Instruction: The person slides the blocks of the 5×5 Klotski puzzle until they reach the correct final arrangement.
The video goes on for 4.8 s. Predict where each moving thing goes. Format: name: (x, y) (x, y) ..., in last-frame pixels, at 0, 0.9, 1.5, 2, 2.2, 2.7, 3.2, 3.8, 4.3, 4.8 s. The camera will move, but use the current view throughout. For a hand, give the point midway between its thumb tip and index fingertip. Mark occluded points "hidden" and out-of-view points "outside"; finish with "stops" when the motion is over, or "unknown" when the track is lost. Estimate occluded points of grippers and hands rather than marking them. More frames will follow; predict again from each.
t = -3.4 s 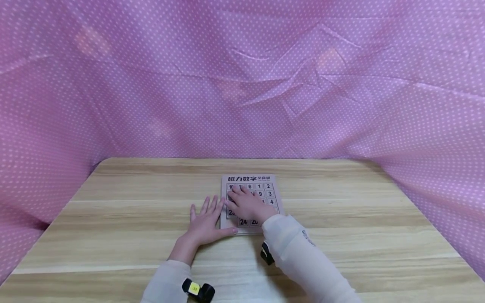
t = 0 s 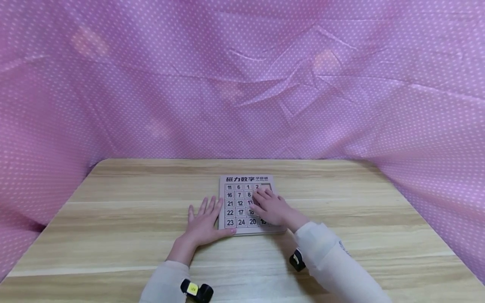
number 23 tile: (230, 223) (230, 223) (230, 223) (230, 223) (230, 223) (230, 224) (232, 224) (238, 225) (243, 226) (243, 226)

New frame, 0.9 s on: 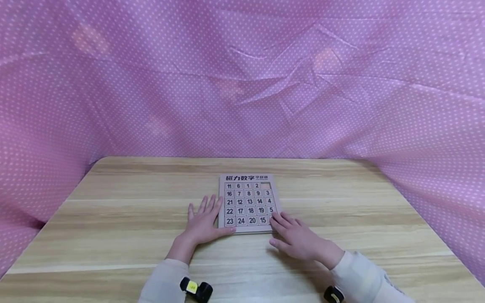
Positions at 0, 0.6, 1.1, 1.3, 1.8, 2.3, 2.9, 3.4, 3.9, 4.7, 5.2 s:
number 23 tile: (230, 221) (230, 221) (230, 221) (230, 221) (229, 221) (230, 221) (237, 223) (242, 224) stops

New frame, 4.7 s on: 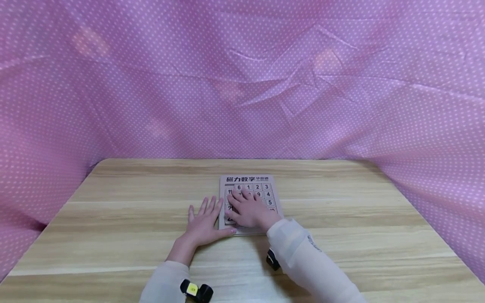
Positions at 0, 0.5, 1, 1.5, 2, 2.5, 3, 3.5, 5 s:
number 15 tile: (266, 220) (266, 220) (266, 220) (266, 220) (266, 220) (266, 220) (272, 222) (276, 223) (272, 211)

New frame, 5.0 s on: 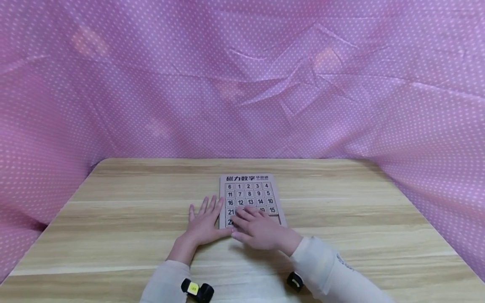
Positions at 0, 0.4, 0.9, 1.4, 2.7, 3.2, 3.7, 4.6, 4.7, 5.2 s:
number 16 tile: (230, 203) (230, 203) (230, 203) (230, 203) hidden hidden (231, 213) stops
number 21 tile: (230, 212) (230, 212) (230, 212) (230, 212) hidden hidden (232, 223) stops
number 22 tile: (230, 222) (235, 222) (240, 222) (240, 222) hidden hidden (243, 223) stops

